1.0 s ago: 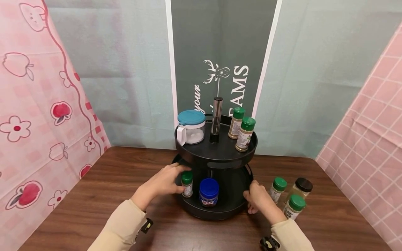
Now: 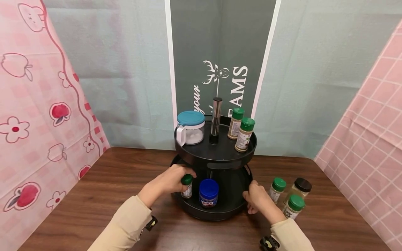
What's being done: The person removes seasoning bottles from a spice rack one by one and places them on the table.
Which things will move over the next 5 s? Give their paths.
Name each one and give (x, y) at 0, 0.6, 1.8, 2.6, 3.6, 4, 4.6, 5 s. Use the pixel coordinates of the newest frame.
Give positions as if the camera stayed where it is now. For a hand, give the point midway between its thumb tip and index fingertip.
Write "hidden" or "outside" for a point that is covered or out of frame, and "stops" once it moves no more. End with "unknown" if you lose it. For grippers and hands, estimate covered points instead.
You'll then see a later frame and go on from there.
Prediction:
small green-capped spice bottle: (187, 186) (182, 179) (161, 175) (144, 182) (142, 190) stops
left hand: (194, 184) (190, 174) (164, 173) (147, 181) (143, 189) (144, 186) (148, 181) (157, 179)

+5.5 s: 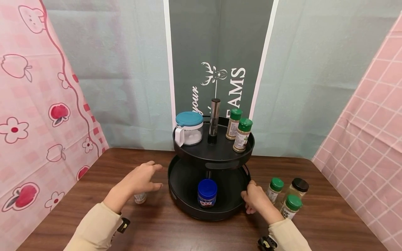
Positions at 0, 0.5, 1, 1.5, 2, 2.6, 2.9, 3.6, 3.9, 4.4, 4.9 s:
blue-lidded jar: (207, 193) (207, 193) (207, 193) (207, 193) (209, 193) (209, 193) (206, 194) (200, 190) (199, 190) (189, 188) (175, 184)
left hand: (165, 180) (179, 184) (192, 185) (205, 189) (217, 194) (216, 194) (213, 196) (208, 190) (207, 190) (196, 187) (182, 183)

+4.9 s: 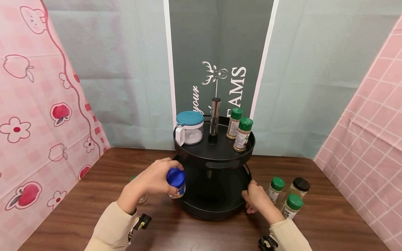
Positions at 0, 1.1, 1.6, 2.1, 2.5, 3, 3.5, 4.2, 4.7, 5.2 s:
blue-lidded jar: (176, 183) (160, 174) (155, 173) (156, 176) (156, 178) stops
left hand: (183, 182) (165, 172) (161, 170) (161, 171) (160, 175) (159, 175) (160, 173) (163, 163) (169, 154) (178, 143)

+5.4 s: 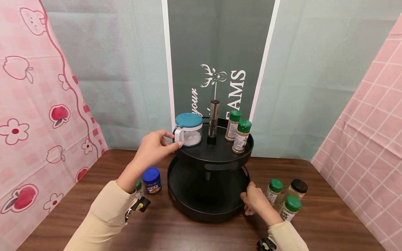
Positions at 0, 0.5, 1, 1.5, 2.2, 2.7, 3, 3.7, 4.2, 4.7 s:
clear seasoning container with teal lid and handle: (188, 130) (189, 130) (189, 130) (191, 130) (193, 127) (189, 122) (187, 121) (167, 123) (148, 128) (133, 135)
left hand: (180, 142) (181, 138) (182, 136) (183, 134) (184, 130) (180, 126) (177, 125) (156, 131) (136, 138) (122, 148)

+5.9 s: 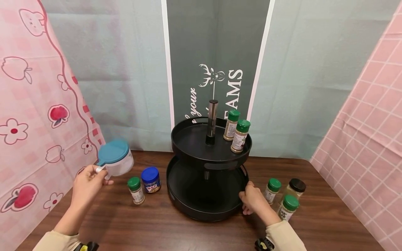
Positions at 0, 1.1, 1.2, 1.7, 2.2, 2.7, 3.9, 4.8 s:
clear seasoning container with teal lid and handle: (116, 158) (122, 180) (122, 181) (123, 183) stops
left hand: (106, 173) (111, 193) (112, 194) (113, 198) (112, 201) (109, 199) (127, 202) (156, 192)

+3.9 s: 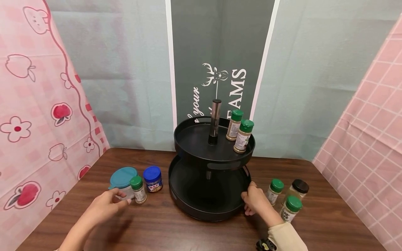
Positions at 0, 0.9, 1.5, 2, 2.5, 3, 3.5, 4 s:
left hand: (129, 202) (158, 192) (167, 186) (173, 184) (175, 181) (173, 183) stops
right hand: (253, 189) (253, 190) (253, 188) (249, 193) (255, 178) (259, 172) (264, 160) (264, 147)

